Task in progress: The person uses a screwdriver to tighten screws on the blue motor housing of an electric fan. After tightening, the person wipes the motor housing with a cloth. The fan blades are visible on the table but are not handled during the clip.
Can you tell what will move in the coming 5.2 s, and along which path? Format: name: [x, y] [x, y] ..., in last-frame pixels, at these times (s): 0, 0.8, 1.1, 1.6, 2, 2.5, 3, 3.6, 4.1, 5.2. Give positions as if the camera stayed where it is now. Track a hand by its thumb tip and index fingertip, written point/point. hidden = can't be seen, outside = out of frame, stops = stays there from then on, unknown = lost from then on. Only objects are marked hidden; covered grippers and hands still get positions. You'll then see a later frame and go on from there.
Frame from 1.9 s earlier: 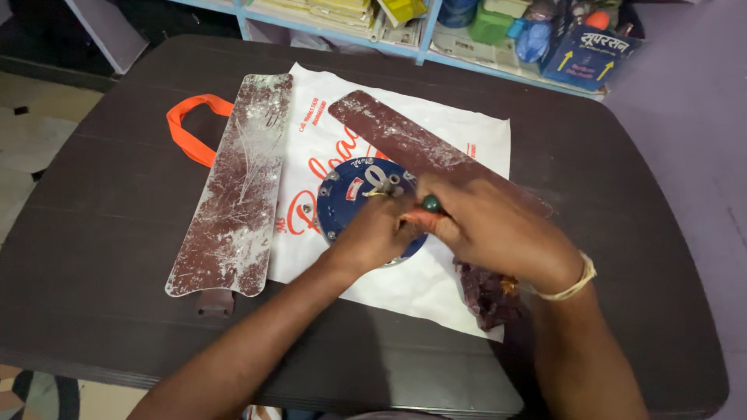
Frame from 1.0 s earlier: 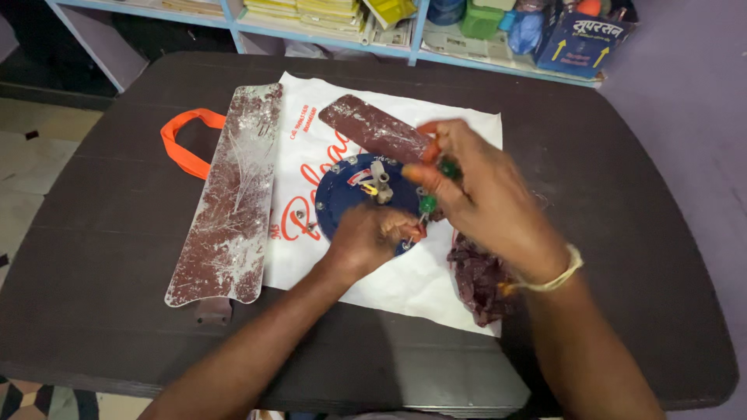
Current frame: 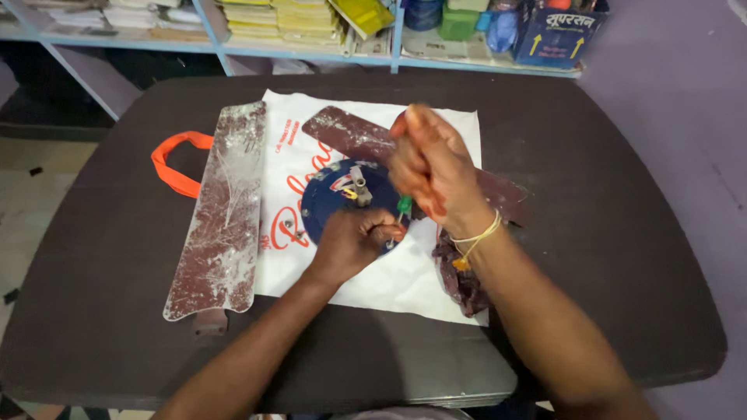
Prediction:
green-handled screwdriver: [405, 204] [402, 208] [397, 216] [398, 210] [405, 202] [413, 192] [402, 191] [418, 171] [405, 182] [398, 189]
blue fan motor housing: [353, 208] [353, 208] [353, 208] [353, 208] [353, 208] [353, 208] [353, 208] [354, 195] stops
left hand: [398, 228]/[401, 227] [389, 224]/[403, 225] [394, 224]/[401, 221] [401, 225]/[402, 222] [406, 233]/[408, 228] [404, 232]/[409, 224] [402, 223]/[405, 218] [325, 182]/[336, 167] [334, 194]/[334, 178] [341, 197]/[338, 180]
right hand: [414, 122]/[396, 146] [400, 132]/[375, 135] [397, 139]/[370, 153] [396, 140]/[386, 135] [403, 154]/[382, 186] [430, 147]/[405, 172] [423, 134]/[397, 155] [414, 149]/[417, 150] [412, 163]/[412, 163] [390, 174]/[402, 172]

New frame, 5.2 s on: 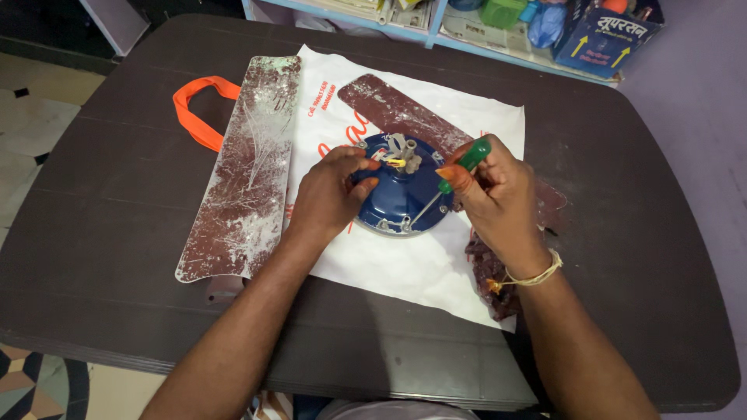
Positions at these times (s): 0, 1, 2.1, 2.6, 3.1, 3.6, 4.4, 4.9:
green-handled screwdriver: [447, 186] [445, 189] [449, 195] [441, 202] [430, 192] [435, 197] [419, 194] [439, 211]
left hand: [375, 184]/[374, 166] [376, 186]/[375, 164] [373, 185]/[374, 167] [387, 179]/[385, 159] [415, 215]/[422, 206] [414, 219]/[410, 217] [412, 218]/[407, 210] [411, 231]/[410, 225]
right hand: [442, 169]/[453, 168] [443, 172]/[457, 172] [418, 194]/[441, 203] [421, 214]/[419, 183] [431, 191]/[430, 134] [440, 180]/[457, 125] [436, 182]/[433, 157] [419, 192]/[420, 155]

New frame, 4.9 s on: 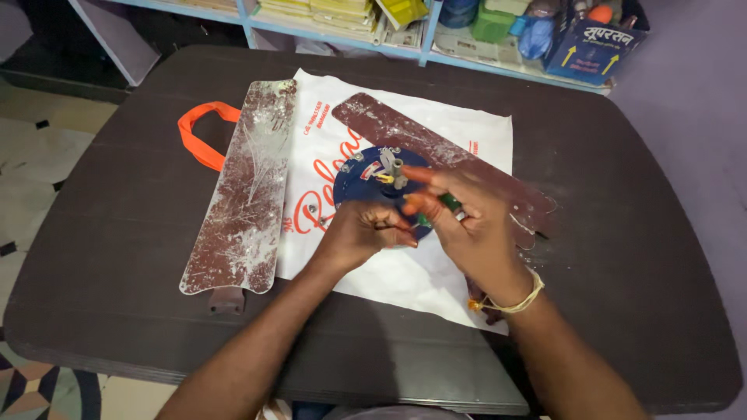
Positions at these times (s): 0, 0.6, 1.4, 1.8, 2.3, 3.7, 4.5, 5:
green-handled screwdriver: [427, 217] [407, 210] [410, 206] [422, 201] [407, 204] [465, 188] [433, 197] [411, 210]
left hand: [408, 238]/[407, 233] [409, 237]/[400, 227] [403, 244]/[401, 237] [405, 236]/[401, 230] [399, 232]/[403, 228] [383, 211]/[393, 193] [320, 218]/[329, 199] [381, 220]/[391, 216]
right hand: [408, 200]/[407, 166] [395, 229]/[409, 190] [406, 220]/[421, 196] [409, 213]/[414, 192] [416, 201]/[423, 159] [440, 175]/[432, 171] [439, 175]/[436, 188] [410, 196]/[418, 200]

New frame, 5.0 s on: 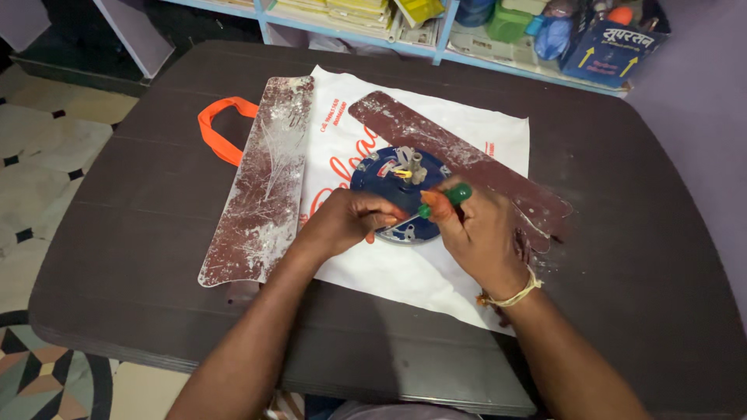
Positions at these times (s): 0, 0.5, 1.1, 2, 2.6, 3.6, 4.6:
green-handled screwdriver: [426, 210] [422, 206] [418, 207] [410, 189] [397, 200] stops
left hand: [393, 219]/[403, 215] [398, 231]/[405, 228] [390, 225]/[398, 223] [391, 222]/[395, 222] [393, 221]/[405, 216] [395, 224]/[389, 220] [394, 217]/[390, 214]
right hand: [426, 196]/[433, 200] [425, 197]/[443, 178] [421, 200]/[444, 184] [413, 173]/[423, 156] [413, 190]/[399, 172] [407, 204]/[406, 181] [415, 194]/[399, 161]

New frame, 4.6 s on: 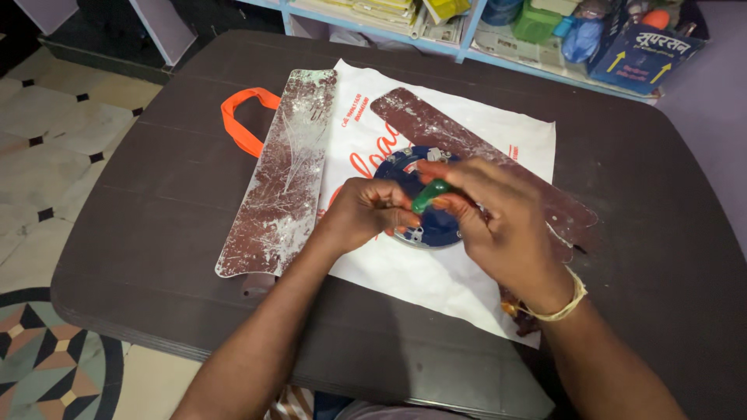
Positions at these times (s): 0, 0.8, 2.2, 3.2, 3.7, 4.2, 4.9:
green-handled screwdriver: [421, 203] [422, 198] [630, 127] [607, 228] [609, 213] [581, 208] [567, 212]
left hand: [413, 218]/[409, 215] [412, 218]/[400, 211] [399, 234]/[400, 221] [403, 236]/[409, 223] [403, 241]/[409, 223] [411, 235]/[394, 223] [413, 225]/[388, 217]
right hand: [440, 198]/[426, 163] [428, 206]/[425, 172] [610, 130]/[613, 96] [638, 158]/[666, 133] [648, 165]/[691, 139] [603, 170]/[652, 141] [588, 176]/[634, 152]

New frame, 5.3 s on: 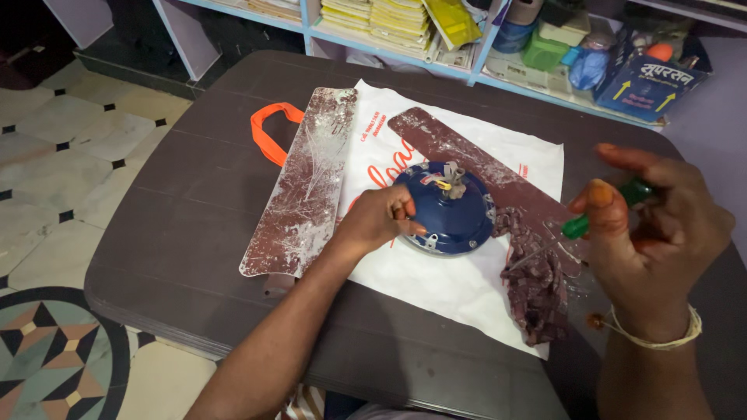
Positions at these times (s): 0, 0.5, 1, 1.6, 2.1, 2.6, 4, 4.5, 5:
green-handled screwdriver: [575, 228] [579, 230] [649, 196] [554, 175] [536, 197] [535, 195] [642, 192] [641, 173] [640, 175]
left hand: [422, 234]/[406, 219] [370, 204]/[370, 195] [389, 210]/[391, 197] [376, 190]/[401, 176] [392, 211]/[405, 166] [370, 192]/[381, 139] [391, 201]/[381, 173] [405, 211]/[389, 174] [395, 221]/[397, 180]
right hand: [597, 190]/[633, 167] [609, 195]/[644, 170] [692, 164]/[710, 148] [577, 178]/[585, 131] [550, 201]/[562, 168] [563, 193]/[584, 155] [689, 173]/[715, 143] [677, 139]/[702, 115] [674, 150]/[692, 124]

